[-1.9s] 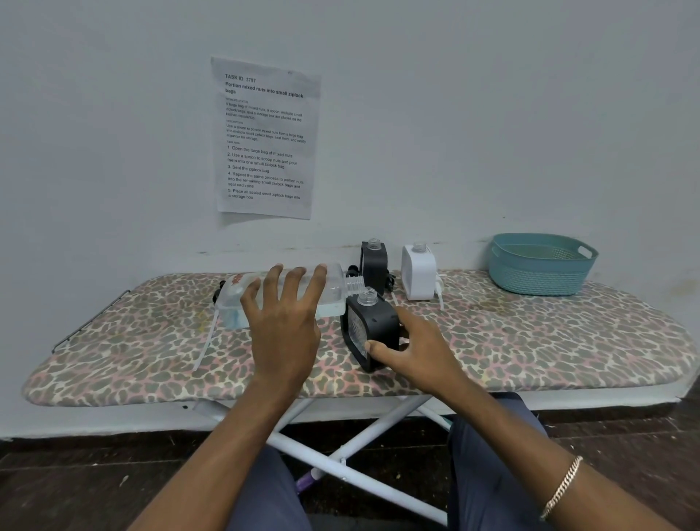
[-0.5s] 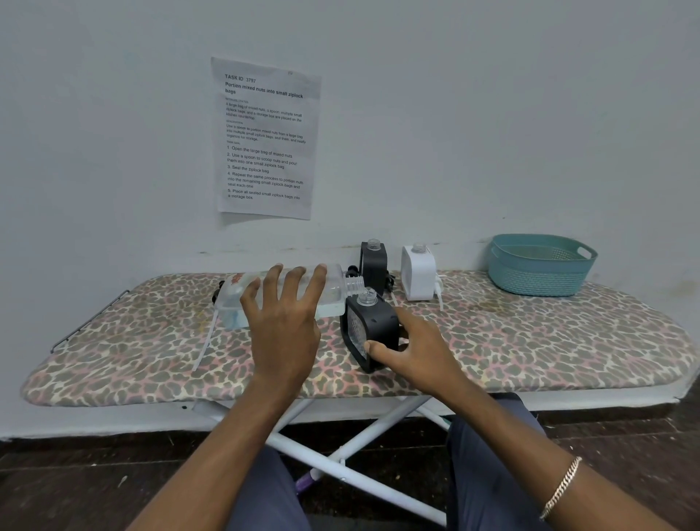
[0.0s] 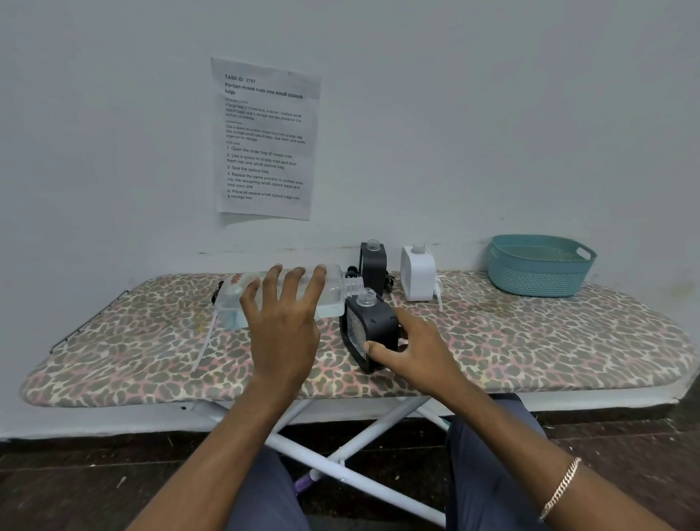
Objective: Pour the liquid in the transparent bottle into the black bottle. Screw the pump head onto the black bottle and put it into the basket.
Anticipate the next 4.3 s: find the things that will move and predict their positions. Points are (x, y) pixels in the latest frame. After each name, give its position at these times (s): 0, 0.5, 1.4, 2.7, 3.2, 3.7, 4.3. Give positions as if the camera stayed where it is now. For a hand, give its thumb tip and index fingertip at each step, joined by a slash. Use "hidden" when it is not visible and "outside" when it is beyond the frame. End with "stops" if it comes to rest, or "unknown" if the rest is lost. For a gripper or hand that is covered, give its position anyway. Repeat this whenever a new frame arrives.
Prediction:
transparent plastic bottle: (289, 294) (289, 294) (288, 295) (291, 279) (276, 298) stops
left hand: (289, 322)/(310, 271) (289, 321)/(310, 270) (290, 321)/(310, 271) (311, 290)/(280, 263) (297, 289)/(266, 278) (304, 282)/(226, 250) (399, 339)/(350, 300)
right hand: (366, 342)/(372, 322) (367, 342)/(373, 320) (366, 342)/(373, 319) (367, 342)/(372, 320) (359, 342)/(370, 317) (354, 346)/(366, 322) (379, 360)/(387, 351)

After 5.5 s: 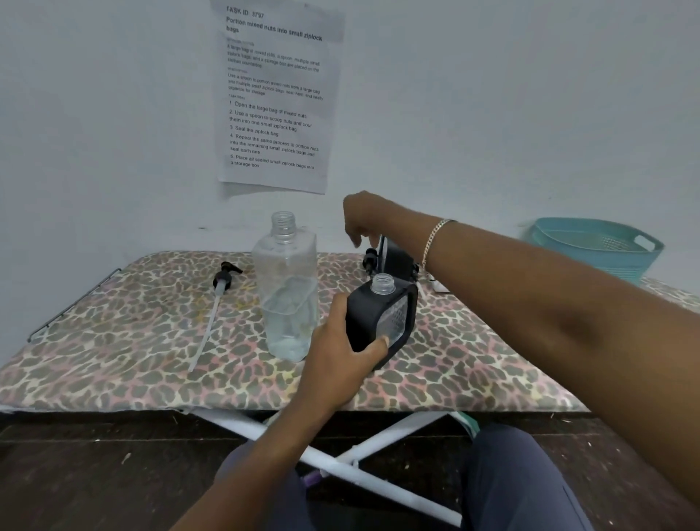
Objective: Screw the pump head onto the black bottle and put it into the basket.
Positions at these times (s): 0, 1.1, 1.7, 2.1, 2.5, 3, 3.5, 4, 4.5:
black pump head: (370, 262) (350, 230) (400, 170) (392, 209) (385, 247) (391, 278) stops
right hand: (360, 244)/(361, 233) (346, 232)/(348, 228) (407, 171)/(404, 171) (398, 213)/(396, 207) (388, 250)/(393, 247) (394, 289)/(393, 281) (383, 294)/(394, 275) (365, 296)/(387, 273) (365, 296)/(394, 278)

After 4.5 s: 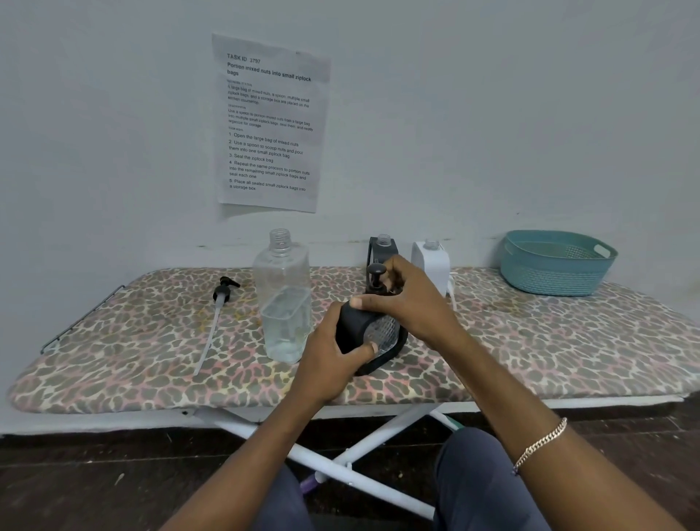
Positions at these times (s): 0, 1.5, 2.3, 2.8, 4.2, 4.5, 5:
black square dispenser bottle: (371, 330) (371, 331) (371, 330) (384, 330) (584, 213) (579, 236) (577, 250)
black pump head: (376, 282) (377, 284) (376, 285) (389, 288) (601, 178) (592, 210) (591, 228)
left hand: (374, 341)/(363, 312) (374, 343)/(363, 314) (376, 343)/(366, 312) (377, 344)/(356, 310) (558, 230)/(550, 216) (547, 255)/(562, 229) (544, 256)/(570, 241)
right hand: (353, 301)/(378, 285) (373, 298)/(368, 279) (368, 306)/(371, 276) (399, 320)/(393, 288) (589, 203)/(614, 213) (583, 232)/(611, 242) (579, 246)/(601, 252)

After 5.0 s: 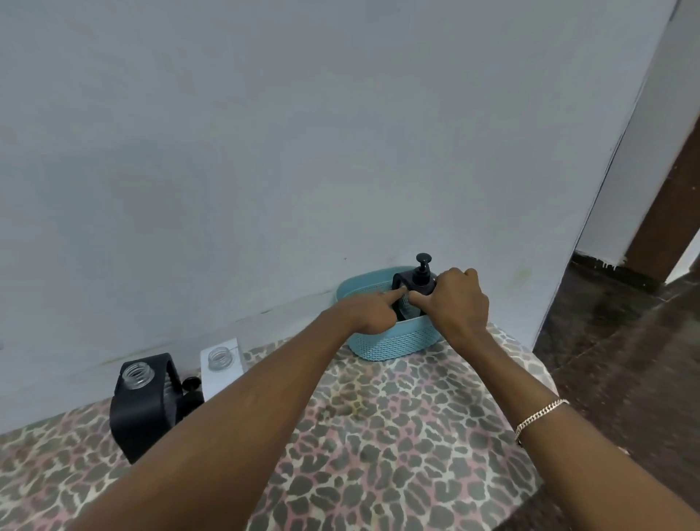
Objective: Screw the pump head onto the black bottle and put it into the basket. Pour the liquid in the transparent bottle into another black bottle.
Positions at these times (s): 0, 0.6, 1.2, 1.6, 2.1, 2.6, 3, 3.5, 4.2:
black square dispenser bottle: (144, 405) (144, 405) (144, 405) (144, 405) (144, 405) (142, 416) (135, 428) outside outside
left hand: (381, 313)/(406, 283) (400, 309)/(397, 276) (284, 440)/(264, 371) outside outside outside outside outside outside
right hand: (414, 293)/(436, 300) (410, 293)/(436, 299) (308, 403)/(333, 371) (157, 518)/(196, 452) (69, 501)/(125, 434) (102, 436)/(163, 407) (104, 447)/(149, 426) outside outside

